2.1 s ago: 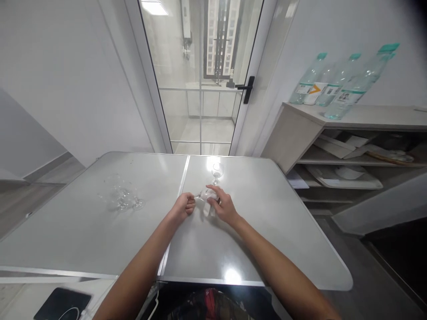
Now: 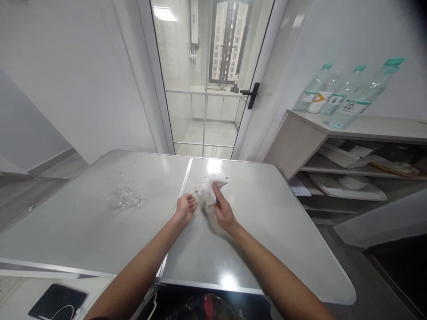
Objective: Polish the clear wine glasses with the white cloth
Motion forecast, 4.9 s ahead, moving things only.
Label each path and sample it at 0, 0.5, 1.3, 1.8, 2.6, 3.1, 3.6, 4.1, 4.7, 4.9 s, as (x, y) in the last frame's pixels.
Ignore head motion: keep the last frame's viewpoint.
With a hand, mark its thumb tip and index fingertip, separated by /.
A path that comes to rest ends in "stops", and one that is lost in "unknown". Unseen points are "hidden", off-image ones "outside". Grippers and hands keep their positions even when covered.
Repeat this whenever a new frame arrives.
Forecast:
white cloth: (212, 191) (208, 200) (212, 212) (213, 207) (204, 228) (207, 226) (206, 209) (214, 217) (202, 223) (202, 224)
clear wine glass: (202, 191) (203, 202) (214, 201) (220, 197) (198, 201) (193, 197) (185, 196) (200, 206) (196, 200) (198, 201)
left hand: (194, 195)/(187, 199) (198, 195)/(195, 201) (209, 205)/(204, 207) unknown
right hand: (212, 205)/(210, 187) (206, 204)/(204, 199) (215, 208)/(213, 190) (212, 201)/(215, 192) (197, 215)/(197, 210) (201, 214)/(200, 216) (210, 196)/(208, 191) (212, 207)/(210, 209) (208, 224)/(198, 220) (207, 226)/(202, 224)

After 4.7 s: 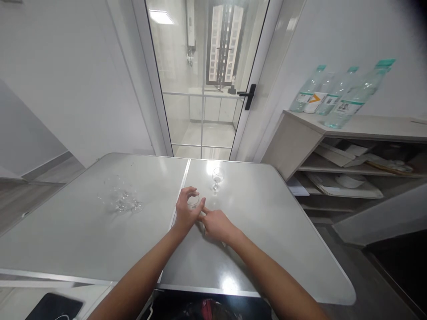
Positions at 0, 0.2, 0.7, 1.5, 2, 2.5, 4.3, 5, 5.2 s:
white cloth: (202, 226) (201, 226) (228, 228) (215, 205) (206, 206) (211, 210) (218, 189) (210, 206) (209, 213)
clear wine glass: (195, 203) (196, 203) (235, 192) (236, 183) stops
clear wine glass: (131, 198) (131, 198) (131, 198) (131, 198) (131, 198) (131, 198) (201, 193) (208, 199) (200, 204)
left hand: (203, 199)/(196, 191) (206, 201)/(199, 191) (200, 197)/(197, 189) (211, 204)/(212, 198) (201, 196)/(199, 193) (195, 193)/(193, 185) (199, 199)/(199, 183) (202, 206)/(202, 198) (191, 195)/(189, 200)
right hand: (207, 227)/(197, 222) (207, 229)/(201, 226) (229, 214)/(228, 201) (220, 201)/(215, 198) (210, 203)/(207, 198) (214, 199)/(212, 200) (222, 196)/(222, 191) (212, 207)/(212, 184) (209, 200)/(213, 185)

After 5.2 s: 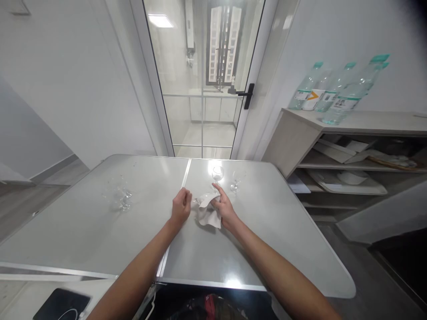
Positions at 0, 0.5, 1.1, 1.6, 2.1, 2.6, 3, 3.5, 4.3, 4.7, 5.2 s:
white cloth: (209, 211) (208, 208) (206, 209) (204, 211) (195, 209) (200, 206) (199, 209) (205, 198) (205, 196) (204, 194) (210, 218)
clear wine glass: (200, 202) (199, 199) (197, 203) (197, 201) (194, 202) (196, 201) (197, 200) (198, 198) (197, 193) (198, 197) (204, 212)
right hand: (209, 198)/(212, 183) (209, 202)/(206, 189) (210, 197)/(207, 187) (207, 202)/(201, 193) (199, 212)/(193, 205) (202, 211)/(193, 201) (205, 207)/(199, 197) (211, 203)/(206, 192) (205, 205)/(212, 183) (208, 205)/(198, 197) (210, 193)/(201, 206)

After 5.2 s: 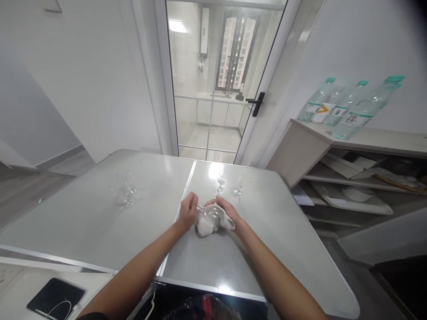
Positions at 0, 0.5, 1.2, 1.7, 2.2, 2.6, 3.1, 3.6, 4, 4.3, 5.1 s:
white cloth: (213, 220) (203, 197) (216, 213) (209, 212) (205, 207) (204, 222) (208, 214) (212, 217) (214, 212) (212, 221) hidden
clear wine glass: (209, 214) (208, 209) (208, 202) (202, 200) (200, 198) (200, 199) (201, 199) (208, 209) (206, 206) (198, 201) (217, 196)
left hand: (197, 197)/(196, 205) (196, 193)/(193, 201) (200, 194)/(197, 203) (202, 196)/(204, 195) (205, 197)/(202, 190) (200, 194)/(201, 190) (204, 205)/(198, 189) (213, 218)/(209, 200) (212, 214)/(205, 196) (207, 202)/(198, 188) (203, 198)/(199, 188)
right hand: (216, 196)/(206, 208) (210, 212)/(199, 197) (222, 199)/(214, 187) (210, 201)/(206, 199) (204, 210)/(207, 196) (203, 209)/(200, 207) (208, 204)/(209, 202) (212, 208)/(212, 203) (215, 206)/(217, 205) (215, 218)/(205, 208) (217, 223)/(211, 209)

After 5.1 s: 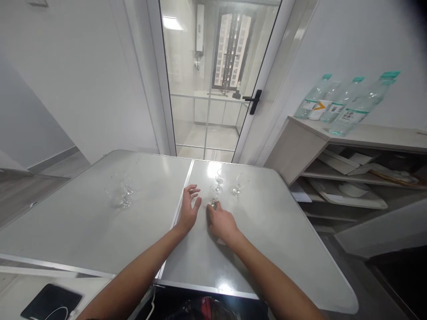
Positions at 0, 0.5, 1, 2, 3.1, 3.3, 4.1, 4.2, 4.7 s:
white cloth: hidden hidden hidden hidden (218, 240) (212, 228) (206, 230) (204, 218) (205, 218)
clear wine glass: (118, 197) (118, 197) (118, 197) (118, 197) (140, 187) (171, 188) (199, 192) (190, 190) (189, 196)
left hand: (201, 198)/(197, 188) (197, 194)/(196, 192) (197, 194)/(197, 193) (191, 191)/(192, 191) (144, 184)/(144, 182) (168, 184)/(168, 185) (197, 196)/(203, 198) (192, 192)/(197, 196) (203, 204)/(193, 205)
right hand: (216, 222)/(209, 208) (220, 221)/(215, 206) (219, 221)/(215, 206) (213, 224)/(212, 224) (214, 228)/(211, 227) (211, 219)/(206, 211) (208, 210)/(200, 202) (210, 208)/(203, 200) (214, 204)/(212, 208)

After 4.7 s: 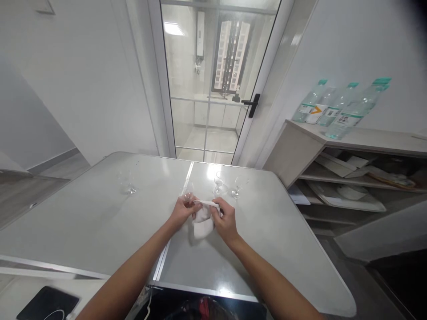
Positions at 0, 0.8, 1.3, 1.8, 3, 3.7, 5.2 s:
white cloth: (204, 220) (199, 226) (197, 217) (207, 205) (229, 191) (215, 201) (206, 225)
clear wine glass: (188, 197) (174, 189) (178, 190) (180, 190) (196, 193) (201, 208) hidden
left hand: (201, 205)/(191, 206) (189, 193)/(179, 199) (188, 193)/(183, 197) (188, 191)/(183, 198) (196, 200)/(192, 203) (203, 215)/(196, 210) (203, 217)/(195, 220)
right hand: (213, 206)/(210, 209) (201, 217)/(210, 225) (209, 209)/(211, 213) (213, 210)/(224, 215) (236, 197)/(229, 186) (212, 216)/(203, 198) (204, 223)/(202, 211)

